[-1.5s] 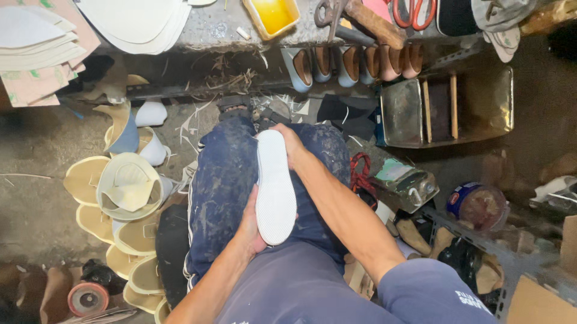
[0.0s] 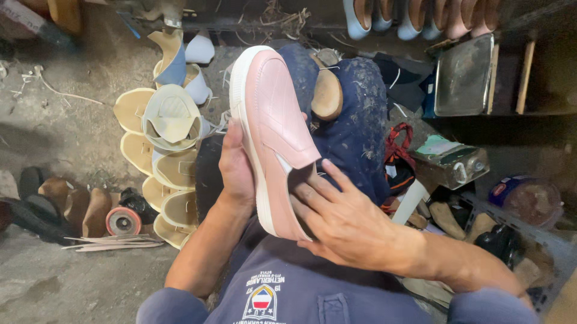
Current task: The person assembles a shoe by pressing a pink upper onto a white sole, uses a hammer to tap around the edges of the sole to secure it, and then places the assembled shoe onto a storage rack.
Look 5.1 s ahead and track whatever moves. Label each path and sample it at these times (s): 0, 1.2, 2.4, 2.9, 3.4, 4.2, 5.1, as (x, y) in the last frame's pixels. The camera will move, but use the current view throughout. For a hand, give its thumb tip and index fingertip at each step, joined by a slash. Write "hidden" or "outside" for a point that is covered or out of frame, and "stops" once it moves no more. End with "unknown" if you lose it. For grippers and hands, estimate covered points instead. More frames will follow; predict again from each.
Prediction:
pink slip-on shoe with white sole: (275, 144) (290, 126) (267, 120) (274, 114) (257, 108) (303, 161) (298, 168)
left hand: (234, 121)/(284, 103) (269, 79)/(285, 83) (211, 83)/(247, 68) (235, 73)/(269, 67) (219, 84)/(246, 76) (215, 153)/(290, 136) (263, 151)/(327, 161)
right hand: (299, 246)/(288, 197) (316, 198)/(316, 139) (371, 122)/(371, 86) (307, 162)/(293, 138) (316, 151)/(285, 132) (357, 104)/(356, 65) (375, 116)/(348, 81)

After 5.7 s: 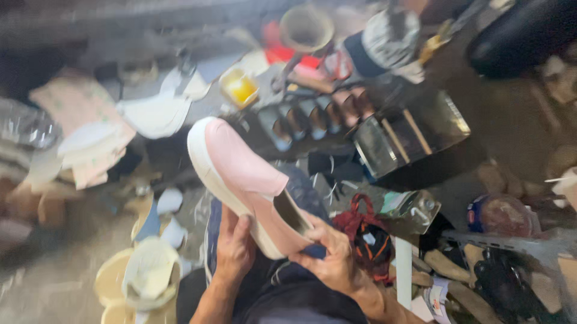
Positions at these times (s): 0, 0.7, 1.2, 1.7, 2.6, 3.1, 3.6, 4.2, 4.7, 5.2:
wooden shoe last: hidden hidden hidden (251, 190) outside outside outside hidden hidden hidden
pink slip-on shoe with white sole: hidden hidden hidden hidden hidden hidden outside (266, 197) (244, 227) (239, 227)
right hand: (293, 252)/(302, 237) outside unknown

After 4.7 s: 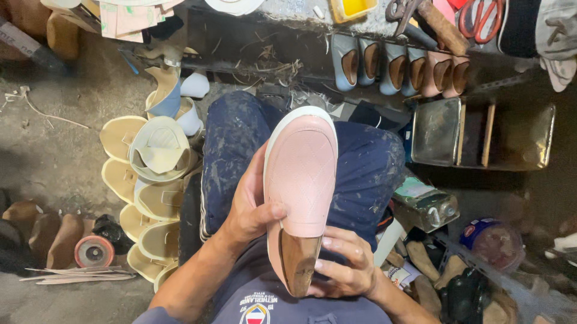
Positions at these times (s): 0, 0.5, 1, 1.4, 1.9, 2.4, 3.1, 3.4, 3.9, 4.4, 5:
pink slip-on shoe with white sole: (300, 198) (294, 195) (313, 201) (267, 181) (265, 139) (266, 129) (283, 130) (296, 162) (306, 150) (304, 160) (304, 162)
hammer with wooden handle: (433, 20) (433, 20) (433, 20) hidden hidden hidden hidden hidden hidden (419, 175) (416, 172)
thin metal last-pulling hook: (294, 124) (294, 124) (294, 124) (328, 100) (300, 125) (303, 114) (329, 105) hidden hidden hidden hidden
left hand: (281, 209)/(282, 138) (276, 202)/(279, 138) (229, 206)/(287, 167) (253, 154)/(272, 153) (250, 124)/(276, 113) (247, 119)/(277, 110) (241, 143)/(257, 93) (259, 200)/(228, 152) (290, 178)/(281, 141) (289, 185)/(284, 152) (289, 186)/(286, 157)
right hand: (305, 290)/(317, 264) (299, 284)/(311, 258) (392, 181)/(348, 175) (358, 91)/(346, 92) (313, 123)/(310, 124) (327, 111)/(316, 109) (353, 176)/(334, 132) (389, 97)/(400, 72) (425, 83)/(449, 66) (400, 171)/(387, 156) (384, 166)/(382, 152)

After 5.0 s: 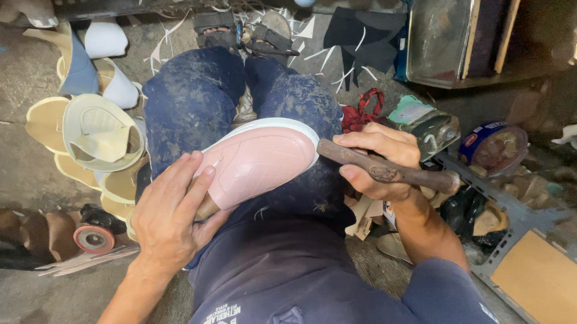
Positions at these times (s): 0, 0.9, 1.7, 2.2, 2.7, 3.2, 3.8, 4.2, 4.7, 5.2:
pink slip-on shoe with white sole: (242, 167) (236, 167) (237, 168) (232, 167) (221, 172) (224, 160) (233, 158) (233, 162) (222, 144) (196, 164)
hammer with wooden handle: (388, 167) (374, 111) (385, 154) (382, 135) (381, 116) (396, 169) (401, 147) (404, 98) outside hidden
left hand: (229, 201)/(210, 173) (226, 198)/(214, 173) (223, 200)/(205, 175) (223, 201)/(213, 174) (212, 202)/(207, 177) (211, 183)/(215, 159) (221, 174)/(226, 161) (230, 208)/(206, 182) (217, 179)/(214, 128) (160, 163)/(189, 132)
right hand: (343, 166)/(340, 140) (327, 144)/(319, 139) (343, 162)/(336, 135) (330, 149)/(324, 132) (329, 159)/(316, 139) (350, 174)/(347, 149) (341, 166)/(339, 150) (369, 126)/(354, 115) (390, 19)/outside outside

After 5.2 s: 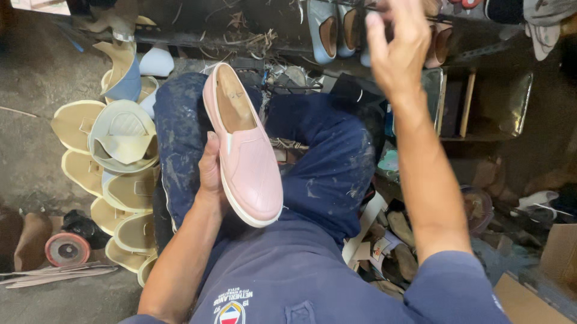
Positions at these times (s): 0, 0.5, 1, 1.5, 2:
pink slip-on shoe with white sole: (242, 146) (263, 122) (270, 108) (285, 137) (283, 139)
thin metal last-pulling hook: (267, 95) (290, 86) hidden hidden hidden
left hand: (216, 137)/(242, 120) (270, 102)/(235, 85) (298, 104)/(267, 62) (305, 150)/(275, 102) (306, 84)/(302, 97)
right hand: (370, 17)/outside (305, 83)/(299, 77) (298, 81)/(294, 72) (293, 103)/(291, 96) (304, 86)/(297, 83)

